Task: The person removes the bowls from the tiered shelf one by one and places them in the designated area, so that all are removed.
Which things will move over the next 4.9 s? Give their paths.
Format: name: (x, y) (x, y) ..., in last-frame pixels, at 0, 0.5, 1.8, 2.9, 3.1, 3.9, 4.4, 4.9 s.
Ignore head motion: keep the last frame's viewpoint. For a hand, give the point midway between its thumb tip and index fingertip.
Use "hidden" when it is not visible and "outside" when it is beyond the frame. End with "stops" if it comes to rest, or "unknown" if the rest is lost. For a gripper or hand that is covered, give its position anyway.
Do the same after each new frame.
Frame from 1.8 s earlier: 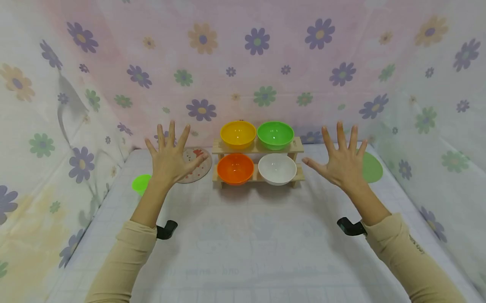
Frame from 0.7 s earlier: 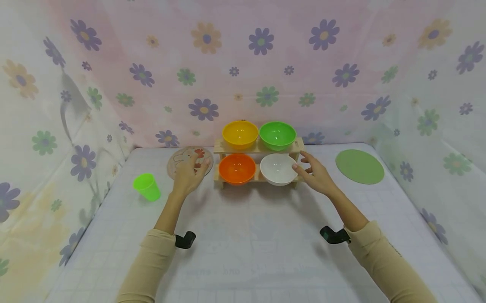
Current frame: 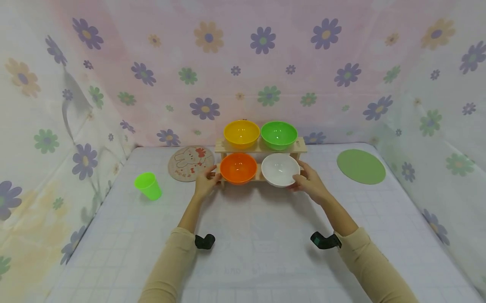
white bowl: (280, 170) (280, 188) (234, 205) stops
orange bowl: (238, 168) (238, 168) (238, 168) (238, 168) (238, 168) (248, 172) (263, 180) (273, 192)
right hand: (299, 168) (298, 186) (251, 200) (262, 164) (260, 163) (266, 167) (281, 175) (291, 186)

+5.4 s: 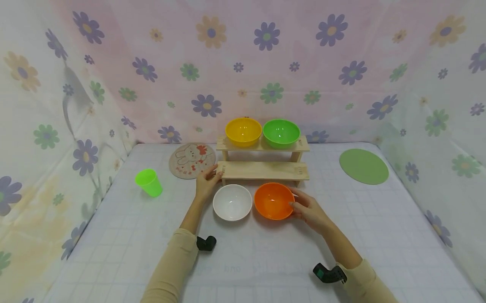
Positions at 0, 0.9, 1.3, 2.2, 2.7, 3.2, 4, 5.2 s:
green bowl: (281, 134) (281, 134) (281, 134) (281, 134) (281, 134) (283, 138) (295, 158) (313, 189)
right hand: (293, 196) (290, 200) (301, 175) (302, 131) (297, 129) (301, 133) (313, 153) (332, 186)

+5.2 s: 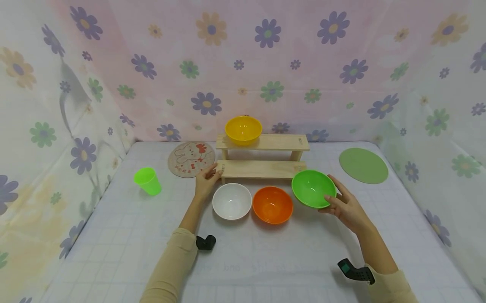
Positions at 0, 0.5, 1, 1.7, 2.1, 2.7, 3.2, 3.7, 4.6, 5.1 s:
green bowl: (314, 189) (316, 198) (315, 204) stops
right hand: (332, 186) (334, 195) (332, 202) (331, 204) (329, 204) (332, 199) (327, 163) (302, 138) (268, 129) (260, 128)

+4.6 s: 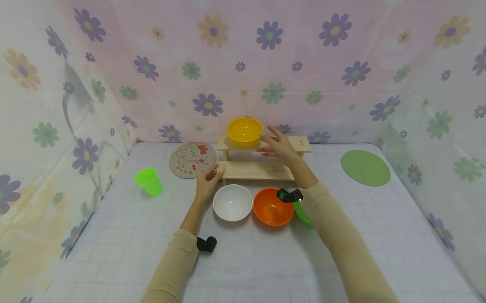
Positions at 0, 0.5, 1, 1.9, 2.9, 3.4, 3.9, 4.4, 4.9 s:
yellow bowl: (245, 132) (245, 132) (245, 138) (275, 156) (325, 173) (347, 184) (354, 196) (354, 201) (354, 203)
right hand: (270, 130) (262, 129) (262, 134) (294, 151) (345, 171) (367, 185) (375, 195) (375, 201) (375, 204)

